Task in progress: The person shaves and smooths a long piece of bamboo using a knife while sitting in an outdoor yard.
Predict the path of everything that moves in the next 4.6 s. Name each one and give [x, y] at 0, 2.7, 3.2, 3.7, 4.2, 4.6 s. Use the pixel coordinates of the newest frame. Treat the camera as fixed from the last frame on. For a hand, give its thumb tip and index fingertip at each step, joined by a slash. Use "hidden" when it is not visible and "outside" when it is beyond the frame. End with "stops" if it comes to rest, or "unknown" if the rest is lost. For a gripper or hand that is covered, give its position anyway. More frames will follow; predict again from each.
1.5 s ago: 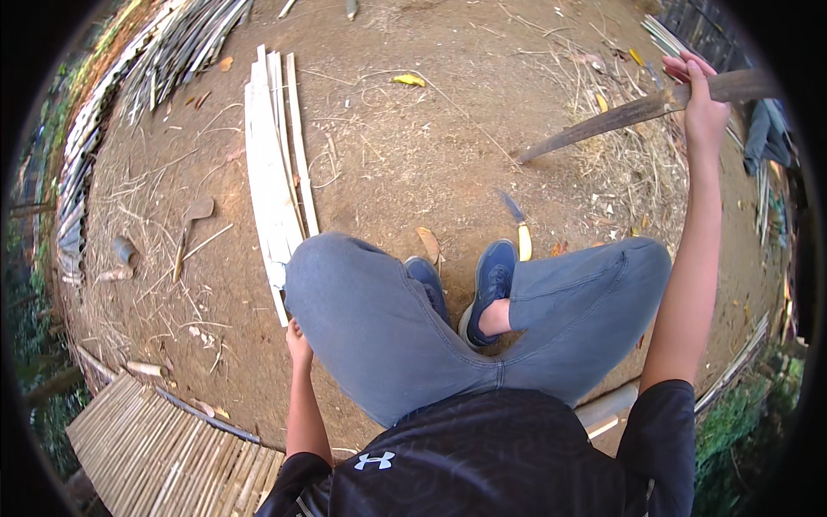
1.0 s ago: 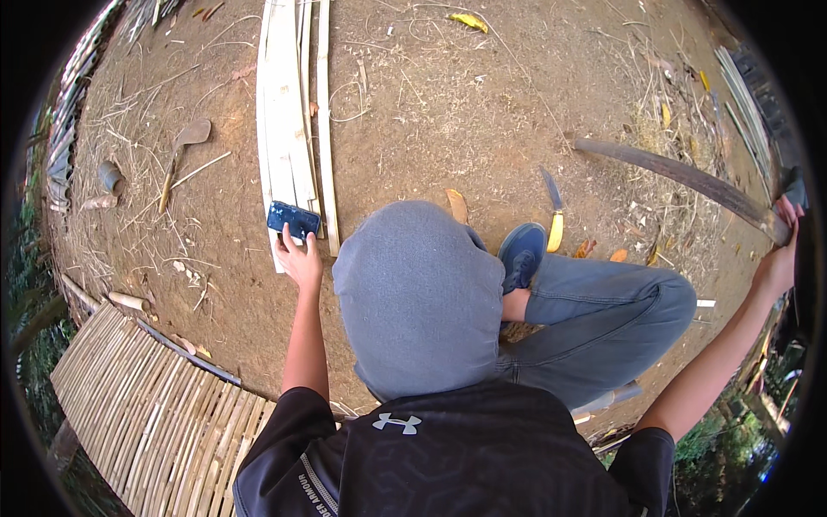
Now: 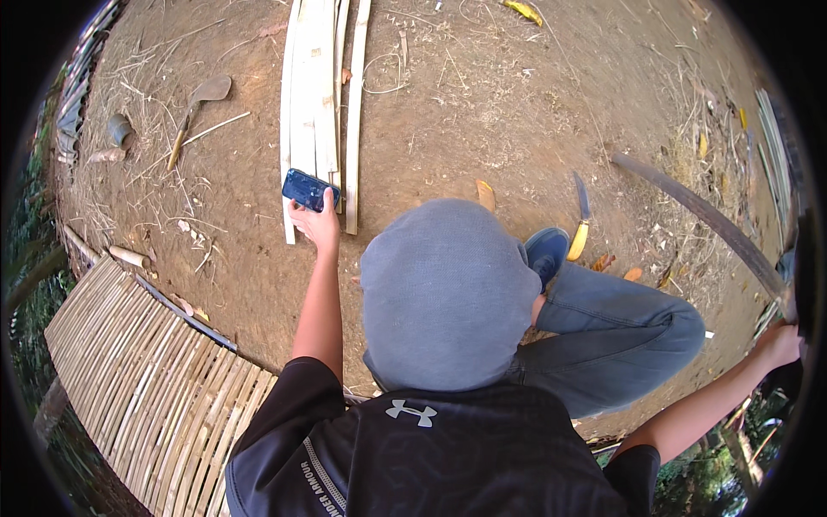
long brown bamboo strip: hidden hidden [759, 272] [762, 274] [762, 259] [776, 225]
left hand: [329, 189]/[290, 201] [327, 181]/[280, 187] [321, 173]/[278, 180] [320, 170]/[279, 176] [270, 194]/[263, 199] [224, 180]/[221, 178]

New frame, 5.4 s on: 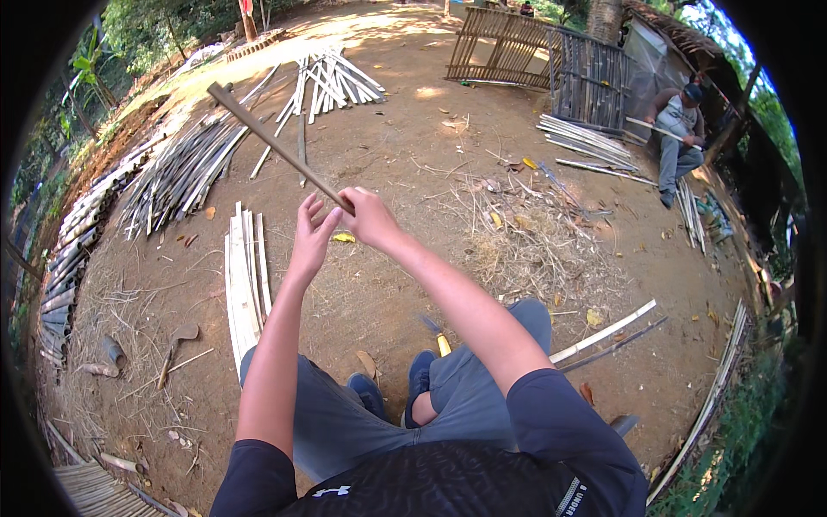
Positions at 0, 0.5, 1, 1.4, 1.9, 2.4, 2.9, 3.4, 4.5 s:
long brown bamboo strip: [287, 155] [330, 250] [307, 253] [302, 250] [309, 245] [327, 258] [315, 270] [302, 271] [307, 262]
yellow-handled knife: [438, 333] [438, 333] [438, 333] [432, 330] [443, 310] [434, 277] [384, 287] [383, 288] [420, 287]
left hand: [337, 211]/[313, 195] [293, 224]/[303, 232] [291, 229]/[298, 232] [292, 228]/[298, 231] [288, 216]/[296, 218] [273, 229]/[295, 239] [266, 240]/[277, 250] [261, 246]/[266, 253] [253, 226]/[263, 239]
right hand: [337, 215]/[344, 208] [433, 267]/[436, 253] [445, 331]/[450, 327] [444, 345]/[451, 336] [457, 315]/[466, 317] [429, 286]/[431, 292] [393, 300]/[398, 304] [393, 297]/[398, 302] [419, 296]/[424, 303]

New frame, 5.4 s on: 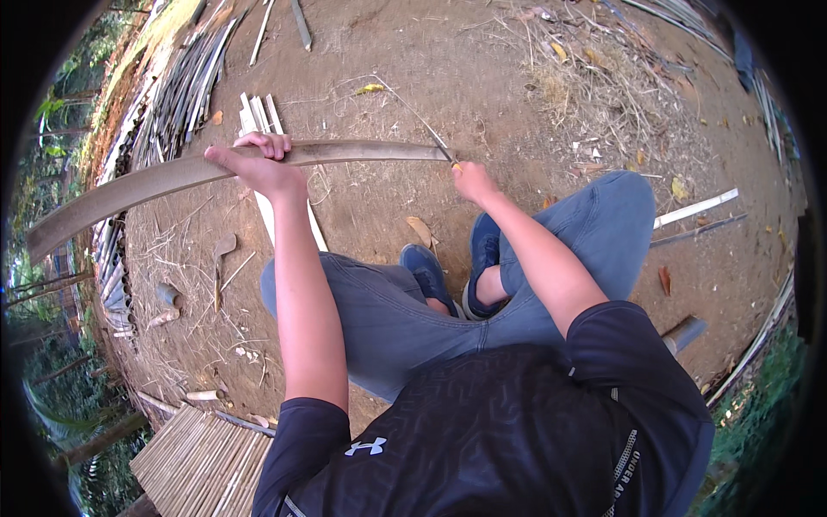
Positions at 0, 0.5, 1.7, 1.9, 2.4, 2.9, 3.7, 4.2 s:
long brown bamboo strip: [300, 154] [304, 151] [287, 154] stops
left hand: [201, 164]/[262, 146] [196, 168]/[270, 142] [189, 176]/[246, 152] [187, 177]/[244, 153] [186, 179]/[243, 154] [185, 178]/[244, 151] [187, 183]/[244, 155] [192, 172]/[244, 148]
right hand: [453, 168]/[459, 171] [453, 170]/[455, 173] [438, 174]/[442, 175] [436, 174]/[440, 174] [450, 171]/[455, 174] [458, 174]/[463, 175] [454, 174]/[459, 175] [440, 167]/[446, 168]

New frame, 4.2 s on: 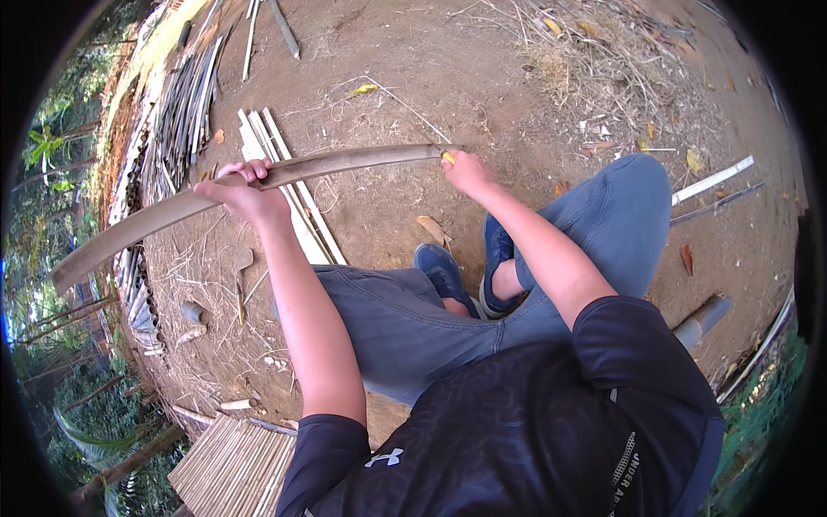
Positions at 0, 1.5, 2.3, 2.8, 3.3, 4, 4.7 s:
yellow-handled knife: [441, 151] [416, 154] [414, 156] [404, 164] [412, 160] [406, 166] [382, 171]
left hand: [191, 204]/[240, 172] [201, 200]/[262, 169] [195, 215]/[248, 179] [192, 215]/[242, 181] [191, 221]/[242, 184] [191, 222]/[239, 187] [191, 220]/[236, 188]
right hand: [448, 161]/[454, 162] [431, 162]/[438, 169] [437, 164]/[437, 167] [416, 171]/[420, 173] [426, 166]/[429, 171] [417, 169]/[420, 175] [397, 181]/[399, 182]

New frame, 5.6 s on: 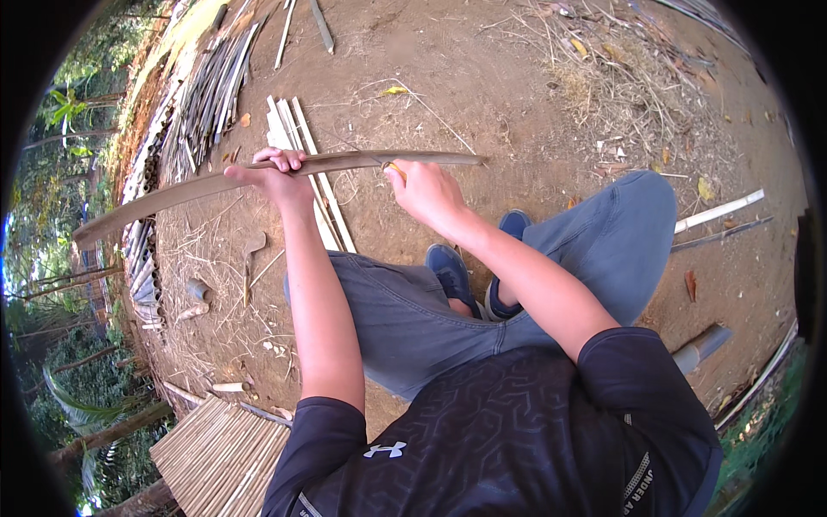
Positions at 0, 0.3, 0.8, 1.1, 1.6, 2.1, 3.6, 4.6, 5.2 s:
long brown bamboo strip: [313, 163] [317, 158] [303, 154] [312, 153] [308, 155] [309, 154] [314, 155] [317, 151] [293, 154]
yellow-handled knife: [381, 163] [384, 152] [396, 135] [407, 134] [395, 131] [413, 132] [456, 152] [523, 149] [508, 158]
left hand: [221, 181]/[274, 159] [232, 165]/[291, 146] [247, 141]/[310, 127] [253, 136]/[316, 122] [248, 138]/[309, 125] [248, 136]/[311, 123] [233, 155]/[292, 139] [233, 156]/[278, 136] [227, 149]/[248, 134]
right hand: [399, 169]/[406, 175] [403, 166]/[411, 170] [416, 146]/[430, 155] [426, 149]/[439, 155] [413, 142]/[425, 149] [427, 145]/[437, 150] [458, 161]/[465, 166] [526, 157]/[531, 168] [513, 163]/[513, 174]

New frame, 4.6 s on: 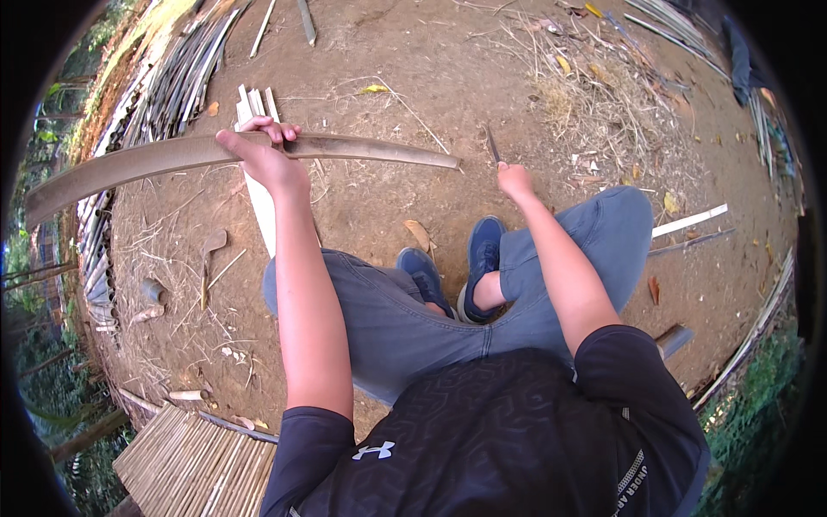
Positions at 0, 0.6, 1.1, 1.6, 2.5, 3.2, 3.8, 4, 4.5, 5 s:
long brown bamboo strip: [305, 146] [280, 147] [272, 161] [270, 167] [278, 164] [276, 162] [271, 163] [269, 164] [266, 164] [266, 157]
yellow-handled knife: [496, 156] [484, 165] [336, 141] [308, 155] [363, 146] [399, 152] [396, 152] [426, 154] [458, 161] [492, 140]
left hand: [214, 144]/[264, 126] [209, 136]/[232, 121] [176, 182]/[227, 151] [173, 190]/[225, 162] [176, 184]/[234, 155] [172, 187]/[227, 158] [166, 197]/[220, 164] [166, 197]/[220, 162] [162, 197]/[214, 161] [180, 171]/[221, 147]
right hand: [499, 164]/[502, 175] [490, 170]/[487, 180] [357, 156]/[368, 177] [333, 170]/[348, 179] [372, 164]/[384, 174] [394, 166]/[404, 173] [419, 165]/[426, 173] [432, 165]/[437, 170] [463, 165]/[469, 171] [489, 154]/[492, 167]

